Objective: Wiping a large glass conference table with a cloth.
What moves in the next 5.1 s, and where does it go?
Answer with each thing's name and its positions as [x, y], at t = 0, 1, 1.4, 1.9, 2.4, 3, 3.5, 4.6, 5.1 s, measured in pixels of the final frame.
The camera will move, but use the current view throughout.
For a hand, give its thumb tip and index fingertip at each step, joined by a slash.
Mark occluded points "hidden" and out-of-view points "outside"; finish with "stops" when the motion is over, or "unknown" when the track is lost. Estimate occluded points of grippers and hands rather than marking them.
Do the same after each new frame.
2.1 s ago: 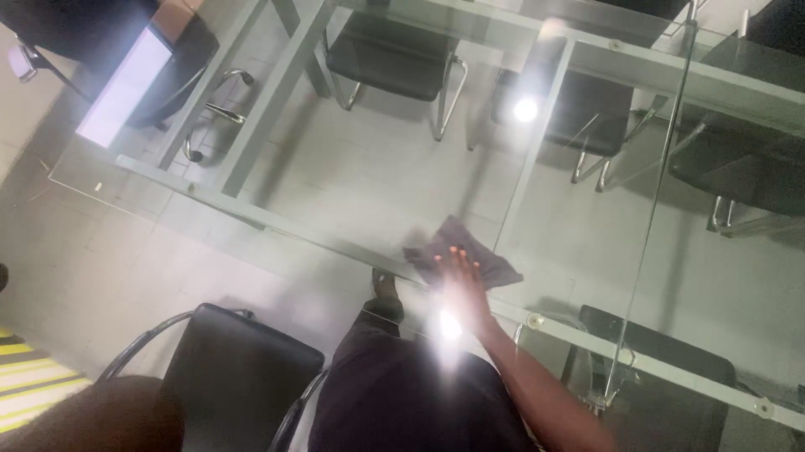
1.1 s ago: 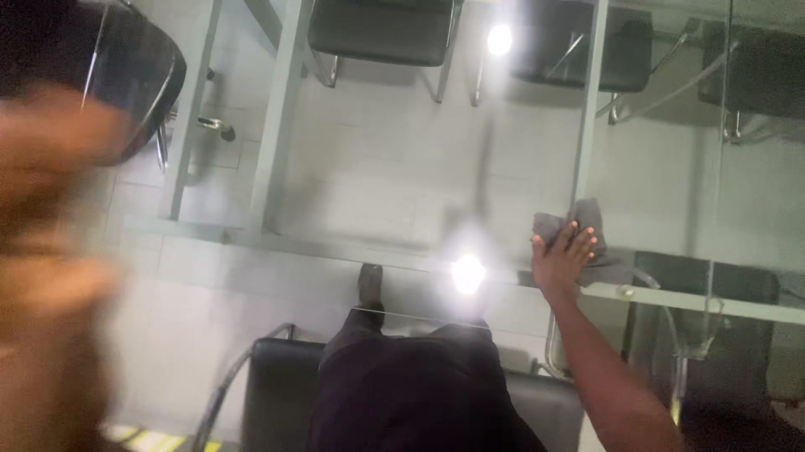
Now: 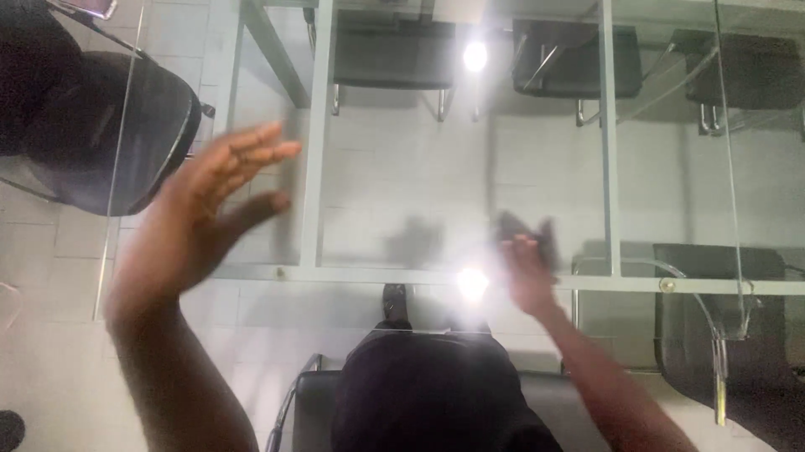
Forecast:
grey cloth: [526, 245] [422, 217] [420, 246] [550, 253] [450, 246] [464, 266] [414, 282] [165, 333] [255, 237]
left hand: [293, 210]/[289, 147] [352, 297]/[331, 273] [408, 279]/[414, 260] [516, 285]/[529, 256] [425, 265]/[427, 246] [504, 291]/[480, 249] [450, 308]/[434, 268] [176, 301]/[126, 314] [283, 216]/[239, 207]
right hand: [505, 269]/[510, 245] [372, 245]/[400, 206] [409, 299]/[399, 268] [512, 279]/[527, 248] [411, 287]/[422, 242] [537, 324]/[532, 307] [550, 318]/[546, 311] [586, 355]/[588, 352] unknown

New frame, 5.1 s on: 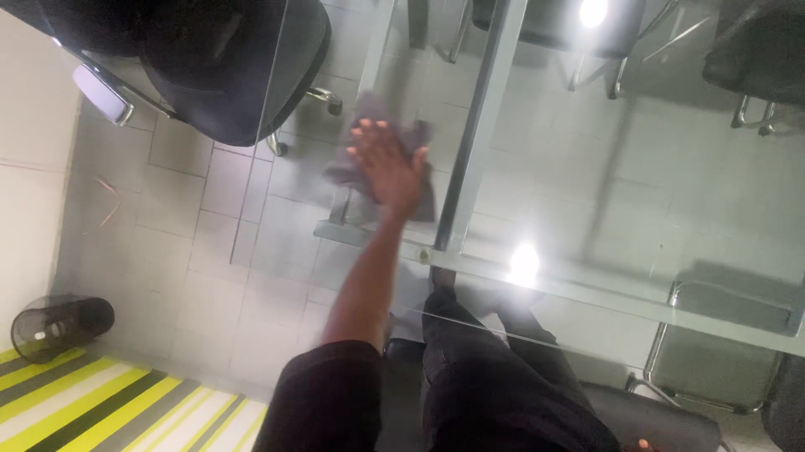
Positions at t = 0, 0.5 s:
grey cloth: [385, 161] [526, 255]
left hand: [421, 147]/[378, 122] [547, 290]/[556, 247]

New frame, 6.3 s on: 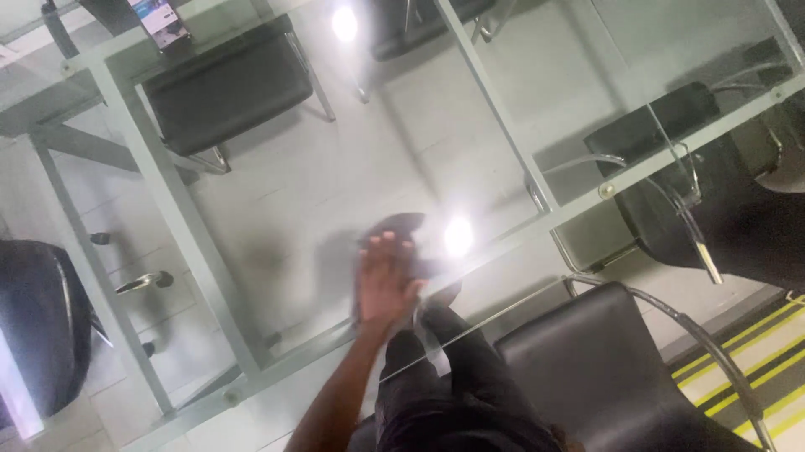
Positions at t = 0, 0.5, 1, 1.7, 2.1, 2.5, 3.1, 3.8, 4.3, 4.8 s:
grey cloth: [392, 257] [266, 206] [466, 194] [361, 263] [278, 238] [418, 229] [579, 199] [632, 171] [626, 130] [637, 79]
left hand: [420, 280]/[399, 237] [295, 174]/[249, 163] [505, 218]/[488, 173] [383, 290]/[370, 252] [305, 207]/[257, 196] [464, 240]/[433, 199] [620, 231]/[606, 182] [663, 204]/[658, 154] [655, 158]/[654, 108] [675, 99]/[661, 48]

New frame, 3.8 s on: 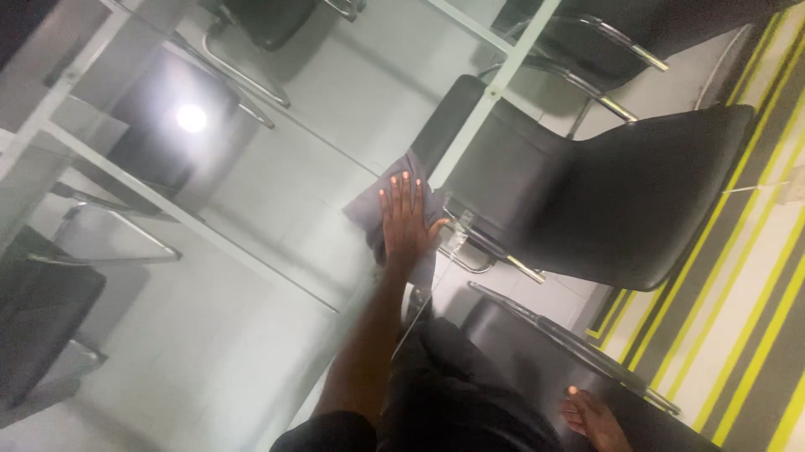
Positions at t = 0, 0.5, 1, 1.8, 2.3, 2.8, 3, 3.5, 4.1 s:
grey cloth: [398, 213] [369, 188] [325, 157] [434, 241] [417, 246] [411, 235] [409, 234] [409, 238] [431, 243]
black chair with chrome arms: [566, 195] [566, 195] [566, 195] [566, 195] [615, 192] [621, 188] [618, 183] [625, 182] [644, 191]
left hand: [448, 219]/[413, 180] [414, 185]/[382, 146] [382, 137]/[338, 105] [507, 257]/[480, 212] [501, 239]/[477, 200] [481, 259]/[459, 216] [482, 257]/[458, 215] [482, 261]/[455, 216] [565, 258]/[550, 237]

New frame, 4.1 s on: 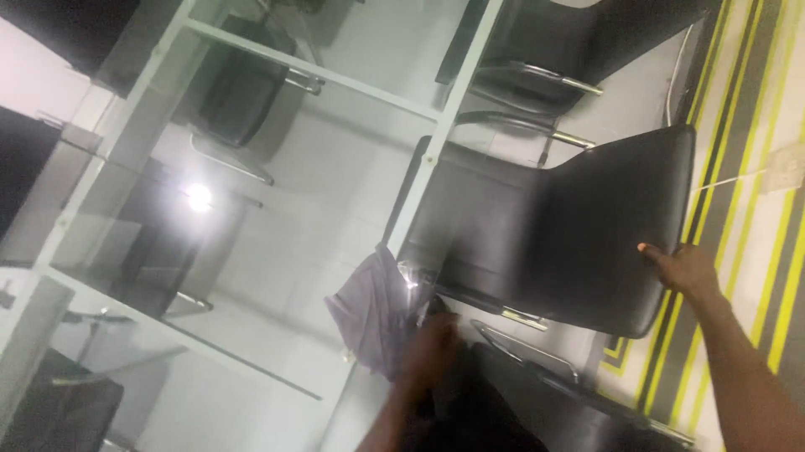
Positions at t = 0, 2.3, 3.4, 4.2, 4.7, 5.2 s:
black chair with chrome arms: [541, 239] [676, 272] [630, 258] stops
black chair with chrome arms: [591, 40] [591, 40] [591, 40] [591, 40] [591, 40] [547, 103]
left hand: [455, 330]/[444, 309] [455, 292]/[444, 269] unknown
right hand: [640, 246]/[662, 277] outside [538, 263]/[542, 257] [535, 138]/[540, 139] [617, 12]/[642, 7] [620, 53]/[652, 60]

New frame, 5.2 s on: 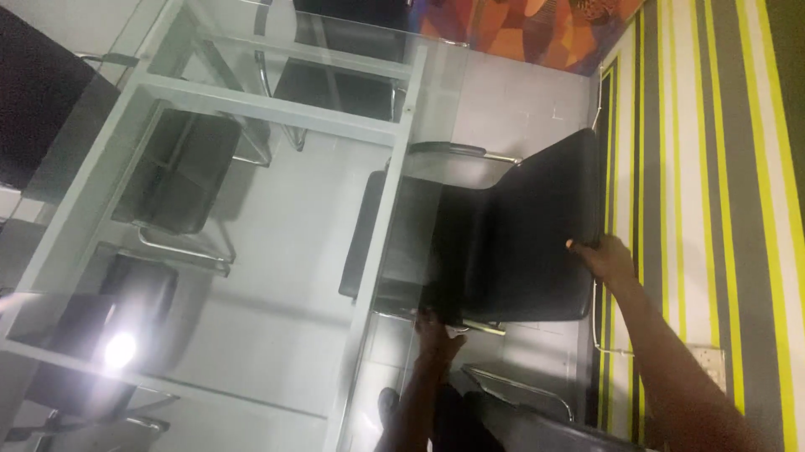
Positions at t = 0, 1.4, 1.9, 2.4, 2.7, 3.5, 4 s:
black chair with chrome arms: [491, 245] [644, 357] [605, 332] [605, 332] [605, 332] hidden hidden
left hand: [465, 338]/[431, 307] outside/[538, 426] [445, 425]/[442, 408] [337, 396]/[345, 384] [295, 438]/[288, 431] outside outside
right hand: [565, 247]/[591, 252] outside unknown

